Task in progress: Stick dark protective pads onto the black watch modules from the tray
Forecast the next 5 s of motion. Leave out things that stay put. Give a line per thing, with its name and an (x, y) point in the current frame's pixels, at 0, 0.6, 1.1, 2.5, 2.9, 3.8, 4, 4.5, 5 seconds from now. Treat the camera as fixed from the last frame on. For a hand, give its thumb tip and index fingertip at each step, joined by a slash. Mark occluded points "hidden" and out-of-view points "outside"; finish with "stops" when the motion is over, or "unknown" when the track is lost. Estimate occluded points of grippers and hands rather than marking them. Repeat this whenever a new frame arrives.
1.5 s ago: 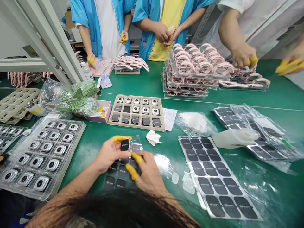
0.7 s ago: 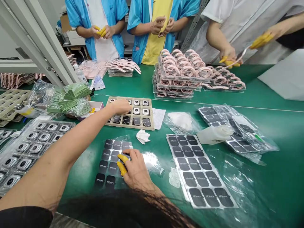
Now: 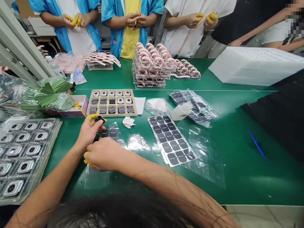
black watch module: (100, 121) (116, 135) (115, 133) (107, 130) (105, 130) (117, 139) (117, 139) (117, 138) (114, 136)
clear sheet of dark pads: (105, 138) (105, 138) (105, 138) (101, 151) (99, 152) (106, 150) stops
dark protective pad: hidden hidden hidden hidden (104, 158) (119, 140) (119, 140) (119, 140) (116, 137)
left hand: (104, 120)/(99, 116) (121, 143)/(120, 136) (122, 141)/(118, 131) (117, 136)/(112, 128) (116, 136)/(111, 128) (122, 148)/(122, 136) (121, 148)/(122, 136) (121, 148)/(122, 136) (120, 143)/(117, 133)
right hand: (91, 160)/(93, 162) (119, 138)/(123, 133) (130, 138)/(132, 131) (109, 164)/(103, 154) (112, 150)/(102, 153) (116, 137)/(122, 137) (116, 137)/(122, 137) (117, 136)/(123, 133) (121, 135)/(123, 130)

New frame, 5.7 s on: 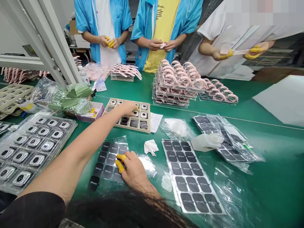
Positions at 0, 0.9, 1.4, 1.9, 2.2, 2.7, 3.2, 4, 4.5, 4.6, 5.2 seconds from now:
black watch module: (135, 113) (115, 161) (118, 162) (118, 153) (119, 149) (125, 156) (123, 156) (114, 140) (110, 141) (111, 141) (119, 151)
white wiping cloth: (151, 147) (151, 147) (151, 147) (151, 147) (148, 147) (128, 156) (125, 154) (156, 144) stops
dark protective pad: hidden hidden hidden hidden hidden hidden hidden hidden (100, 174) (101, 173) (123, 155)
left hand: (133, 115)/(135, 111) (122, 171)/(119, 161) (125, 170)/(125, 166) (124, 150)/(126, 150) (126, 155)/(124, 146) (127, 166)/(128, 152) (126, 166)/(128, 151) (122, 149)/(120, 136) (120, 149)/(116, 138) (120, 149)/(117, 138) (124, 162)/(125, 146)
right hand: (117, 161)/(115, 158) (134, 165)/(119, 161) (132, 161)/(127, 160) (140, 162)/(141, 163) (151, 146)/(147, 146) (130, 155)/(123, 154) (130, 151)/(127, 150) (104, 177)/(101, 164) (102, 175)/(100, 167) (105, 169)/(101, 164) (122, 155)/(129, 151)

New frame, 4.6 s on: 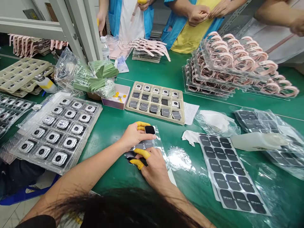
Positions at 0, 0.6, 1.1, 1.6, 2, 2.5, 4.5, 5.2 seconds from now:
black watch module: (150, 130) (156, 141) stops
dark protective pad: (133, 161) (165, 147) (163, 145) (159, 145) (159, 145) (157, 144) stops
left hand: (160, 140)/(150, 127) (161, 153)/(158, 136) (160, 154)/(160, 140) (162, 155)/(160, 141) (162, 155)/(159, 141) (163, 155)/(159, 141) (157, 150)/(154, 140) (156, 153)/(158, 140)
right hand: (136, 157)/(133, 152) (167, 147)/(168, 142) (164, 138)/(166, 142) (160, 139)/(163, 142) (159, 139)/(163, 142) (165, 137)/(166, 137) (157, 134)/(159, 128) (152, 141)/(155, 129)

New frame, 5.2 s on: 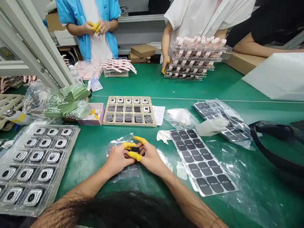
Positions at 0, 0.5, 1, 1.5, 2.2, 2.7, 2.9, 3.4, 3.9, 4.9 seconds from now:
black watch module: (135, 151) (132, 107) (135, 109) (138, 110) stops
black watch module: (147, 110) (147, 110) (148, 108) (141, 130) (130, 151) (133, 150) (135, 151) (136, 154) (133, 148) (132, 146)
white wiping cloth: (164, 136) (164, 136) (164, 136) (164, 136) (164, 136) (164, 136) (161, 135) (137, 157) (150, 143) (154, 141)
left hand: (136, 161)/(136, 148) (138, 120)/(134, 112) (144, 112)/(148, 111) (142, 125)/(143, 124) (138, 152)/(132, 146) (141, 161)/(135, 145) (139, 162)/(136, 146) (137, 163)/(137, 149) (138, 157)/(133, 144) (137, 155)/(132, 142)
right hand: (130, 151)/(132, 139) (124, 158)/(121, 155) (124, 158)/(121, 154) (151, 145)/(147, 135) (149, 152)/(149, 150) (157, 153)/(161, 147) (168, 138)/(165, 136) (138, 152)/(135, 153) (148, 147)/(146, 143) (149, 154)/(151, 156)

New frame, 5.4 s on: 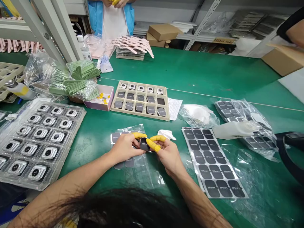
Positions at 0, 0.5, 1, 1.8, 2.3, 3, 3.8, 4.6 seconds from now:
black watch module: (144, 144) (144, 144) (144, 143) (146, 143) (161, 101) stops
left hand: (144, 152)/(141, 151) (143, 152)/(140, 151) (143, 152)/(144, 141) (145, 156)/(145, 142) (145, 154)/(152, 154) (145, 154)/(152, 155) (165, 93)/(163, 90) (166, 90)/(165, 93)
right hand: (145, 142)/(150, 141) (145, 142)/(150, 142) (145, 142)/(149, 139) (150, 136)/(151, 132) (163, 88)/(162, 88) (159, 96)/(157, 94) (134, 151)/(130, 147) (153, 139)/(150, 133)

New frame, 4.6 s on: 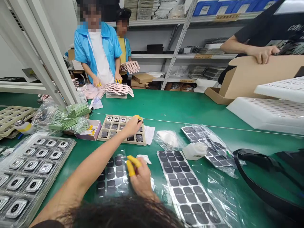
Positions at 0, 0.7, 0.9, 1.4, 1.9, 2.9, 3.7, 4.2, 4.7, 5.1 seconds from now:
black watch module: (140, 121) (112, 160) (115, 160) (118, 162) (118, 164) (109, 152) (122, 167) stops
white wiping cloth: (144, 159) (144, 159) (142, 161) (120, 161) (122, 162) (136, 154) stops
dark protective pad: hidden hidden hidden hidden hidden (110, 178) (126, 169) (122, 168) stops
left hand: (140, 123)/(141, 125) (116, 160)/(115, 157) (120, 167)/(116, 155) (120, 172)/(120, 157) (121, 173)/(120, 158) (113, 158)/(110, 150) (123, 176)/(124, 165) stops
right hand: (130, 164)/(126, 158) (137, 169)/(138, 170) (145, 161)/(144, 157) (120, 160)/(118, 160) (122, 158)/(121, 158) (113, 172)/(110, 174) (124, 163)/(129, 165) (121, 165)/(126, 164) stops

